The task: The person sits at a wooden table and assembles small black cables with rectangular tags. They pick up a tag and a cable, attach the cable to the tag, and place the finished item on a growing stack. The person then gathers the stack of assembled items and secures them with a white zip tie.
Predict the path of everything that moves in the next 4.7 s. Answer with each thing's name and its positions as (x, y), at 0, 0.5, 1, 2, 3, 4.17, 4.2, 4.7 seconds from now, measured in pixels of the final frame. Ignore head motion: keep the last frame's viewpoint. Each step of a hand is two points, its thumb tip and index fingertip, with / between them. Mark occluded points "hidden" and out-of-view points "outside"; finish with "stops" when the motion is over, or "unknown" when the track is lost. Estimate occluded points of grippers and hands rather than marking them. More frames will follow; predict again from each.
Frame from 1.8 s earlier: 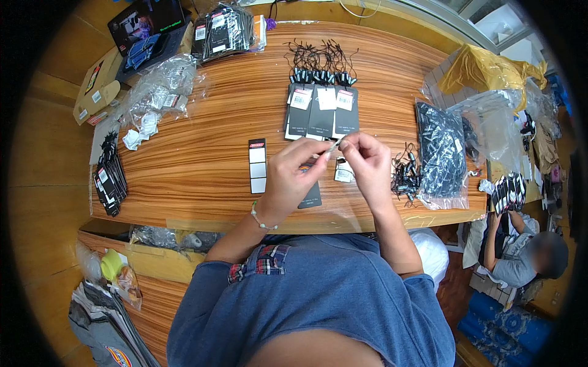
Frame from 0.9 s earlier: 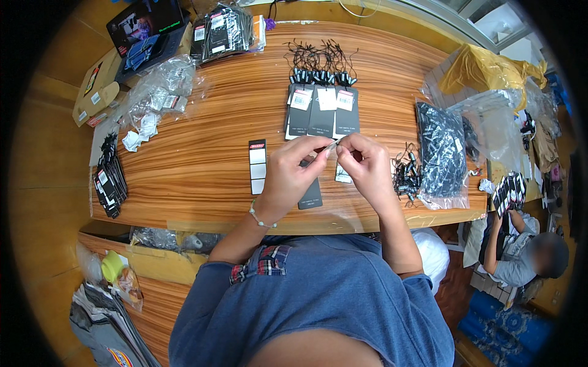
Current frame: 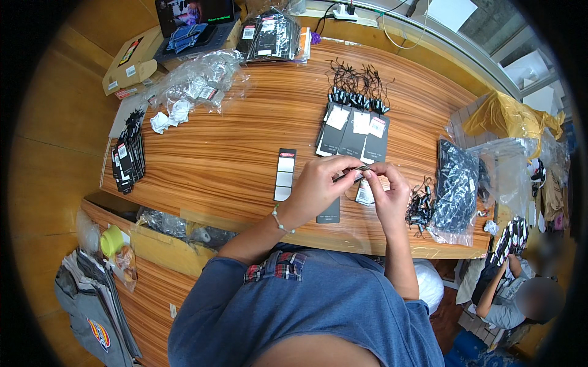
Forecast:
black hang tag: (352, 172) (348, 189) (343, 206) (359, 194) (360, 200) (331, 202) (335, 200) (349, 192)
black cord with plastic seal: (364, 169) (368, 177) (373, 186) (362, 190) (371, 175) (375, 174) stops
narrow tag with white panels: (285, 174) (285, 174) (285, 174) (283, 172) (350, 182) hidden hidden (339, 188)
left hand: (355, 173)/(359, 165) (359, 188)/(367, 182) (343, 200)/(347, 189) (282, 167)/(282, 140) (359, 187)/(369, 174) (343, 176)/(348, 171) (342, 176)/(348, 171) (353, 185)/(354, 178)
right hand: (368, 173)/(370, 169) (375, 176)/(370, 178) (418, 161)/(408, 163) (387, 188)/(385, 179) (373, 179)/(382, 169) (421, 156)/(414, 154) stops

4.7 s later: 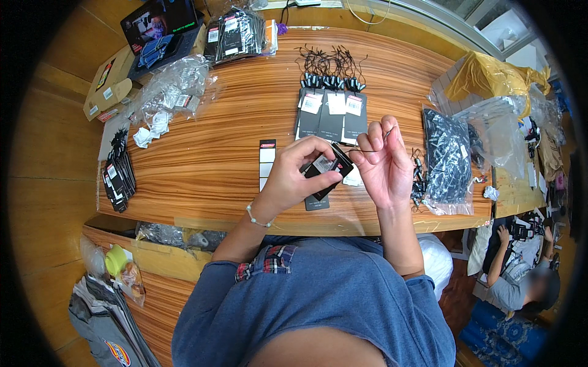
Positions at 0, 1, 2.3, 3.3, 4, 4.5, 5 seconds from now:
black hang tag: (328, 174) (336, 173) (324, 197) (352, 144) (355, 117) stops
black cord with plastic seal: (354, 150) (335, 155) (342, 165) (385, 102) (357, 80) (358, 85) hidden
black hang tag: (317, 200) (317, 200) (317, 200) (317, 200) (317, 200) (317, 200) (315, 178)
left hand: (333, 167)/(332, 159) (326, 152)/(332, 146) (328, 141)/(324, 129) (358, 130)/(358, 116) (351, 111)/(342, 89) (307, 182)/(298, 156) (309, 183)/(304, 157)
right hand: (399, 129)/(391, 127) (346, 157)/(351, 149) (345, 162)/(340, 169) (432, 69)/(425, 70) (355, 38)/(351, 41) (360, 52)/(365, 50) (357, 181)/(365, 169)

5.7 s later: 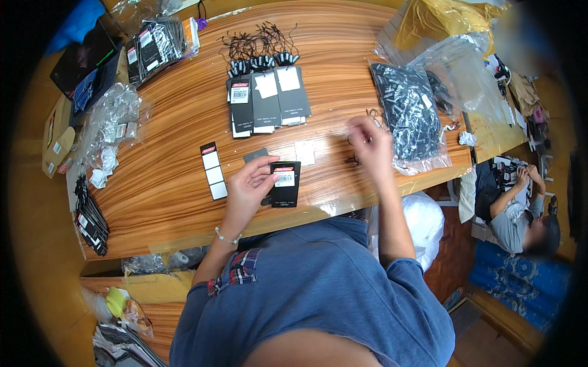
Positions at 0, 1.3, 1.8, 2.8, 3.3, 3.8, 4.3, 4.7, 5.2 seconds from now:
black hang tag: (285, 185) (337, 174) (313, 188) (282, 167) (285, 145) (285, 142) (284, 146) (281, 145) (288, 128)
small barcode tag: (284, 175) (341, 168) (316, 182) (285, 159) (283, 143) (286, 142) (287, 139) (286, 137) (280, 143)
black cord with plastic seal: hidden (348, 133) (346, 117) (333, 125) (308, 153) (283, 181) (288, 178) stops
left hand: (279, 178)/(275, 158) (334, 166)/(340, 156) (309, 176)/(313, 169) (279, 158)/(280, 145) (278, 144)/(276, 129) (282, 144)/(282, 132) (284, 144)/(285, 132) (282, 144)/(284, 131) (279, 141)/(283, 132)
right hand: (352, 129)/(351, 123) (353, 129)/(356, 119) (381, 87)/(376, 81) (391, 95)/(388, 86) (299, 140)/(301, 139) (303, 139)/(303, 139) (301, 135)/(302, 136) (296, 132)/(301, 132) (294, 129)/(297, 115)

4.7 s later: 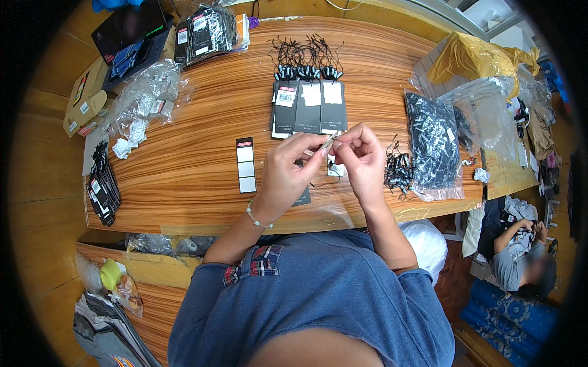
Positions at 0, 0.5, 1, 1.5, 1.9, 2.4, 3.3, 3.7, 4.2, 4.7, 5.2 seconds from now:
black hang tag: (322, 151) (331, 138) (297, 127) (313, 164) (326, 150) (311, 175) (312, 167) (312, 163) (316, 166) (330, 174) (301, 148)
small barcode tag: (328, 145) (323, 149) (317, 154) (310, 160) hidden hidden hidden hidden hidden (329, 160) hidden
black cord with plastic seal: (323, 183) (323, 183) (322, 182) (333, 143) (320, 150) (318, 162) (330, 140) (325, 134) (335, 137) (316, 151) (308, 140)
narrow tag with white panels: (245, 165) (245, 165) (245, 165) (245, 165) (246, 164) (280, 155) (307, 152) (274, 130) (275, 133) (290, 163) hidden
left hand: (323, 151)/(327, 139) (321, 148)/(327, 140) (316, 162)/(327, 158) (310, 160)/(310, 134) (245, 163)/(238, 133) (276, 145)/(269, 127) (312, 152)/(317, 141) (306, 152)/(314, 143) (299, 152)/(306, 146) (318, 166)/(307, 149) (300, 145)/(299, 138)
right hand: (337, 143)/(342, 144) (336, 139)/(340, 127) (337, 146)/(334, 141) (380, 115)/(378, 106) (372, 142)/(368, 127) (319, 157)/(324, 142) (333, 146)/(342, 129) (332, 137)/(326, 132) (391, 109)/(384, 107) (394, 106)/(387, 105) (354, 133)/(352, 130)

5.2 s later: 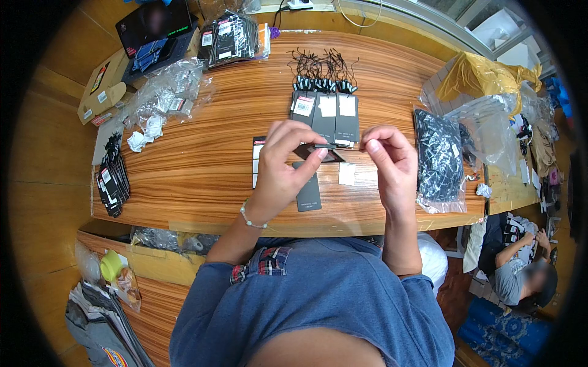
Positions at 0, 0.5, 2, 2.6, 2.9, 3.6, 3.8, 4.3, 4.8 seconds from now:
black hang tag: (320, 153) (318, 163) (324, 181) (323, 174) (321, 173) (330, 169) (311, 125) (302, 116) (304, 109)
small barcode tag: hidden hidden hidden hidden (324, 171) (339, 162) (315, 113) (305, 102) (305, 97)
black cord with plastic seal: (326, 146) (321, 145) (325, 155) (333, 155) (337, 148) (371, 129) (341, 78) (307, 82) (305, 80)
left hand: (319, 151)/(318, 144) (319, 143)/(319, 141) (326, 156)/(326, 158) (328, 150)/(324, 153) (329, 144)/(322, 132) (331, 164)/(338, 138) (312, 118)/(312, 97) (299, 105)/(289, 86) (311, 194)/(303, 157)
right hand: (369, 142)/(367, 139) (338, 155)/(341, 146) (331, 170)/(340, 165) (336, 168)/(338, 159) (339, 159)/(337, 159) (391, 112)/(377, 109) (375, 46)/(359, 50) (320, 37)/(315, 46) (317, 47)/(315, 52)

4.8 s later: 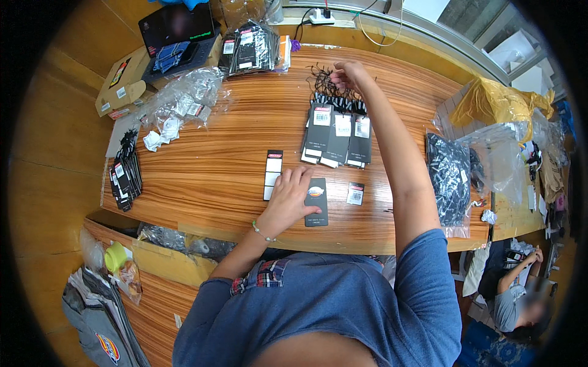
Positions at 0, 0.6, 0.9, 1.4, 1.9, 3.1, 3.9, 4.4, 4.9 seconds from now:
black hang tag: (316, 202) (311, 197) (317, 203) (335, 203) (338, 209) (340, 209) (406, 209) (389, 208) (368, 224)
small barcode tag: (356, 194) (355, 194) (345, 209) (340, 198) (343, 205) (344, 206) (410, 208) (393, 208) (369, 222)
left hand: (319, 211)/(314, 174) (317, 194)/(316, 177) (322, 193)/(323, 180) (331, 196)/(334, 188) (334, 200)/(337, 194) (335, 201)/(339, 195) (409, 200)/(416, 197) (393, 202)/(398, 200) (373, 217)/(380, 212)
right hand: (336, 65)/(333, 69) (359, 195)/(366, 184) (351, 202)/(358, 198) (424, 195)/(428, 193) (426, 194)/(427, 191) (440, 187)/(441, 187) (427, 199)/(433, 185) (417, 202)/(423, 177) (394, 204)/(385, 186)

